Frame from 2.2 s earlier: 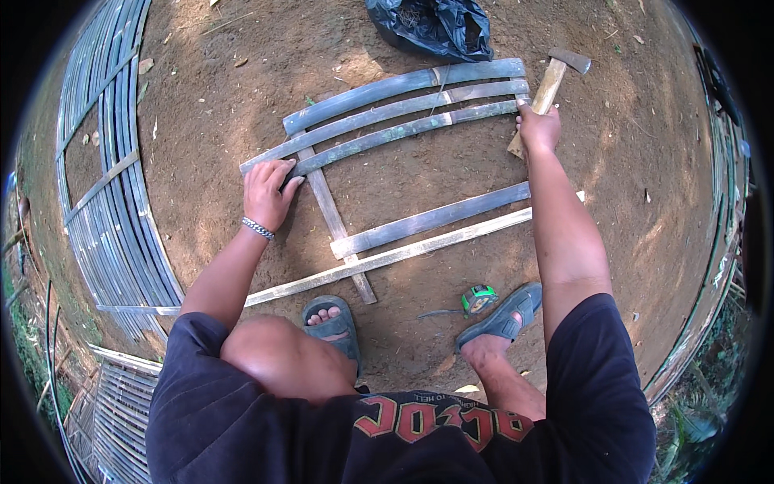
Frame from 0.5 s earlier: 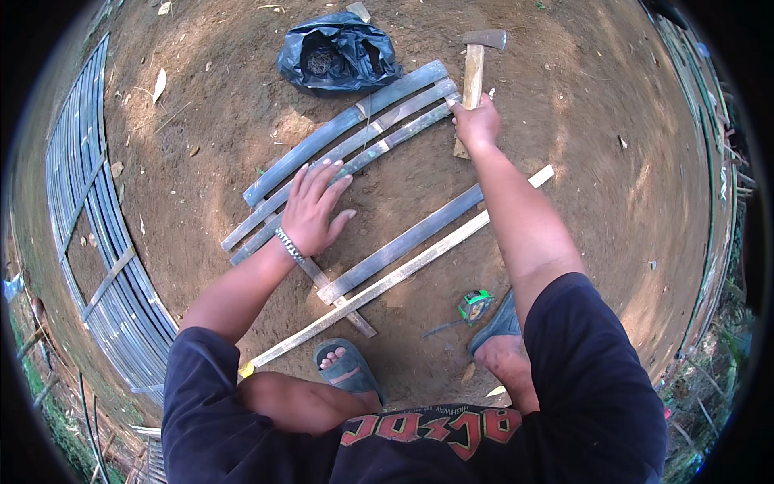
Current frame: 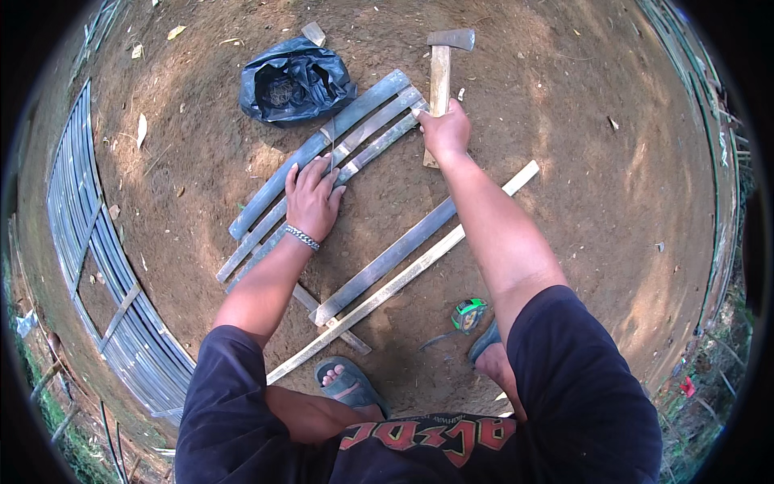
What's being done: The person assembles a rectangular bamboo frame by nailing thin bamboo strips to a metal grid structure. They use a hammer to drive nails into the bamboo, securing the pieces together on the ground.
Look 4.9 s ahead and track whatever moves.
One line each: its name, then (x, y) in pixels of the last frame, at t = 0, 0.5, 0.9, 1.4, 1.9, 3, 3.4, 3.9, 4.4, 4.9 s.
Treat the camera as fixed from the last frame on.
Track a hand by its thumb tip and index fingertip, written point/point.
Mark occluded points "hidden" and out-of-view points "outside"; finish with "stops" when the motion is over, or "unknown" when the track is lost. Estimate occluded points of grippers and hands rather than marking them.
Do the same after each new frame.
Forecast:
hatchet with wooden handle: (440, 80) (443, 79) (442, 79) (439, 78) (437, 80) (433, 84) (426, 75) (432, 80) (463, 91) (453, 85)
green-speckled grey bamboo strip: (346, 173) (347, 172) (346, 174) (346, 175) (341, 180) (313, 208) (326, 189) (327, 185) (333, 180) (337, 177)
small metal nail: hidden hidden hidden hidden (284, 102) (368, 142) (408, 113) (400, 111) (403, 111) (406, 111)
left hand: (340, 190)/(335, 170) (342, 188)/(339, 172) (342, 189)/(338, 172) (341, 190)/(338, 174) (289, 107)/(286, 101) (373, 138)/(374, 126) (414, 115)/(415, 109) (402, 114)/(402, 108) (406, 111)/(403, 106) (412, 111)/(407, 107)
right hand: (416, 114)/(432, 111) (417, 112)/(433, 114) (419, 113)/(434, 113) (419, 115)/(435, 114) (417, 117)/(432, 115) (419, 116)/(432, 111) (417, 114)/(429, 109) (415, 118)/(427, 115) (435, 112)/(440, 110) (429, 114)/(435, 114)

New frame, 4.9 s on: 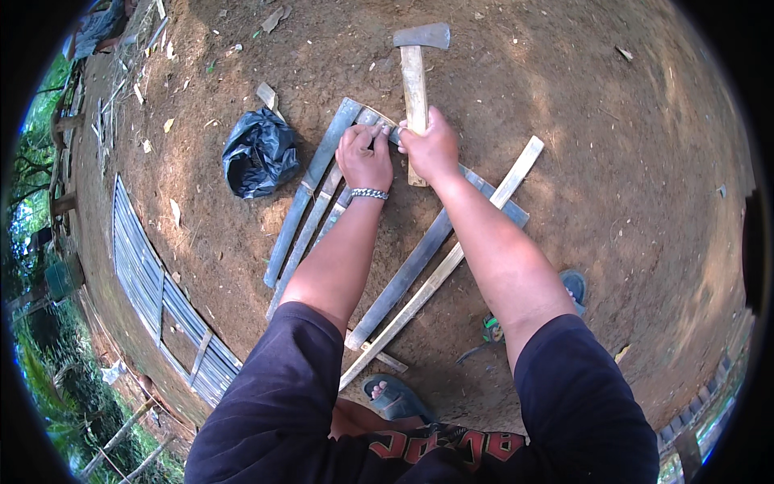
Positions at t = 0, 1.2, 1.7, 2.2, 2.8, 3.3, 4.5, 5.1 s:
hatchet with wooden handle: (415, 85) (407, 83) (423, 135) (421, 143) (426, 145) (409, 67) (439, 121) (434, 145)
left hand: (383, 130)/(378, 127) (376, 129)/(374, 126) (384, 131)/(380, 131) (389, 130)/(386, 127) (389, 131)/(387, 129) (389, 131)/(386, 125) (381, 131)/(360, 108) (383, 132)/(362, 108)
right hand: (401, 126)/(409, 122) (396, 128)/(409, 118) (448, 185)/(450, 151) (453, 189)/(448, 156) (458, 187)/(454, 155) (405, 115)/(424, 84) (447, 183)/(453, 146) (457, 187)/(465, 157)

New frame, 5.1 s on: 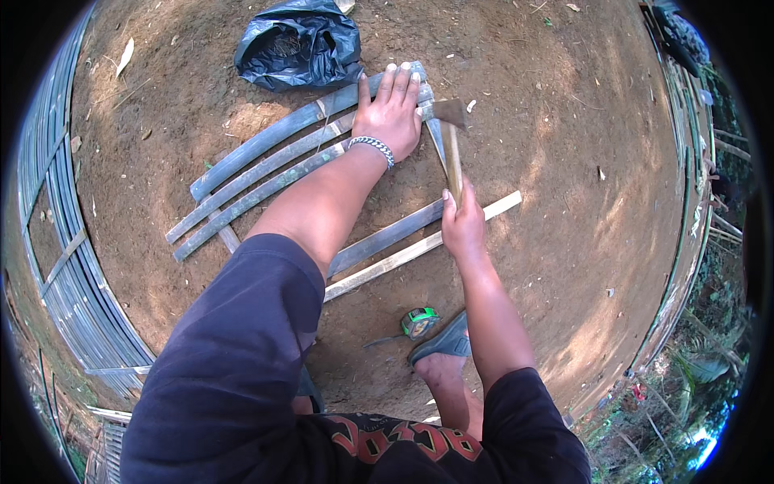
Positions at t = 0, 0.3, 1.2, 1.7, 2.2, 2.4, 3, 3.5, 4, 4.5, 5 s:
hatchet with wooden handle: (451, 149) (470, 151) (478, 140) (454, 142) (472, 229) (448, 233) (456, 242) (464, 228) (474, 218) (475, 234) (468, 200)
long bamboo strip with pale underside: (375, 271) (375, 271) (375, 271) (375, 271) (375, 271) (375, 271) (375, 271) (375, 271) (375, 271) (375, 271) (303, 272)
left hand: (414, 109)/(411, 77) (414, 108)/(411, 77) (412, 108)/(410, 75) (413, 109)/(412, 76) (357, 137)/(360, 129) (286, 49)/(282, 49) (285, 40)/(287, 35) (225, 180)/(231, 174) (294, 104)/(296, 98) (286, 119)/(291, 112) (287, 290)/(285, 274)
right hand: (451, 193)/(468, 173) (447, 194)/(463, 178) (451, 183)/(466, 176) (444, 190)/(456, 186) (442, 266)/(447, 267) (424, 274)/(429, 276) (429, 277)/(437, 277) (422, 236)/(441, 242) (434, 231)/(455, 230) (429, 243)/(451, 243) (413, 216)/(436, 213)

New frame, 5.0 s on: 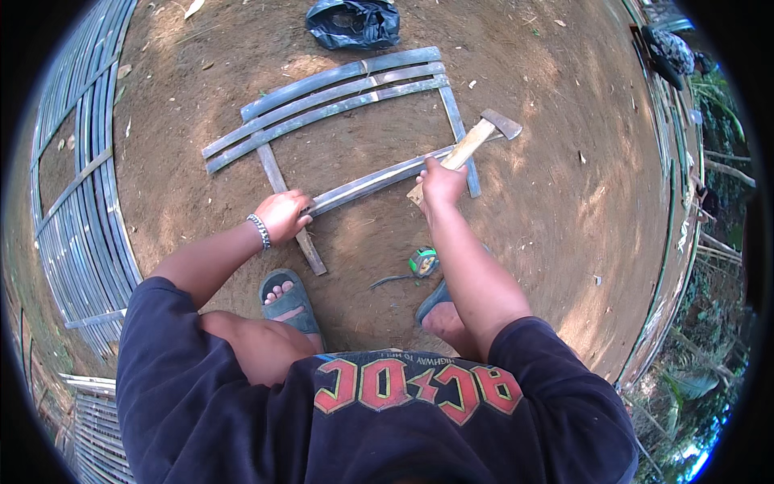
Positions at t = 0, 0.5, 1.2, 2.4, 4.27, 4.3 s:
hatchet with wooden handle: (469, 146) (464, 171) (457, 164) (442, 148) (436, 153) (436, 152)
long bamboo strip with pale underside: (324, 201) (299, 179) (283, 150) (280, 159) stops
left hand: (306, 218)/(306, 206) (275, 201)/(271, 184) (248, 177)/(242, 159) (241, 158)/(237, 152) stops
right hand: (426, 156)/(443, 158) (435, 188)/(449, 187) (430, 186)/(443, 184) (417, 172)/(429, 169) (410, 179)/(422, 175) (409, 179)/(422, 174)

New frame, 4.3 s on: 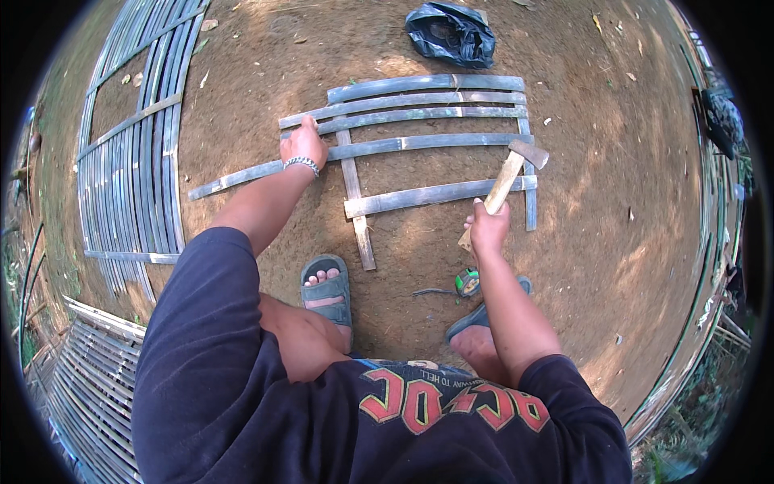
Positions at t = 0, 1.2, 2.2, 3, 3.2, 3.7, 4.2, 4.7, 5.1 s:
hatchet with wooden handle: (505, 180) (550, 129) (538, 117) (538, 119) (541, 120) (540, 118) (538, 118) (532, 116) (546, 163)
long bamboo strip with pale underside: (356, 150) (387, 140) (383, 138) (381, 140) (384, 140) (385, 139) (404, 138) (305, 150) (504, 128)
left hand: (313, 137)/(310, 128) (299, 169)/(299, 166) (295, 168)/(295, 165) (296, 169)/(296, 166) (297, 170)/(298, 166) (296, 169)/(296, 166) (415, 149)/(419, 141) (517, 120)/(521, 118) (510, 122)/(515, 119)
right hand: (476, 200)/(488, 198) (523, 135)/(531, 134) (516, 132)/(526, 129) (517, 134)/(529, 132) (519, 134)/(530, 132) (518, 132)/(528, 132) (518, 134)/(528, 134) (511, 135)/(523, 133) (522, 165)/(528, 163)

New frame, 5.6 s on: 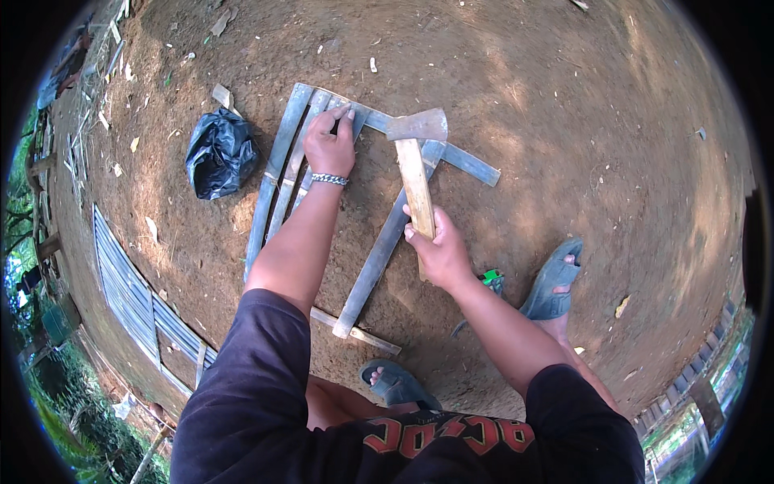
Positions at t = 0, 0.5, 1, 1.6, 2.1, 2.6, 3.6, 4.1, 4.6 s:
hatchet with wooden handle: (415, 177) (412, 202) (418, 170) (397, 126) (410, 119) (407, 124) (433, 113) (411, 127) (464, 129)
long bamboo strip with pale underside: (358, 121) (362, 119) hidden hidden hidden hidden (258, 295) stops
small metal nail: (347, 111) (351, 108) (359, 111) (363, 110) (363, 110) (364, 110) hidden hidden hidden
right hand: (409, 232)/(411, 210) (409, 254)/(411, 231) (421, 228)/(426, 200) (431, 176)/(427, 138) (435, 169)/(430, 133) (444, 172)/(438, 137) (441, 168)/(437, 132) (442, 169)/(445, 141) (442, 167)/(449, 140)

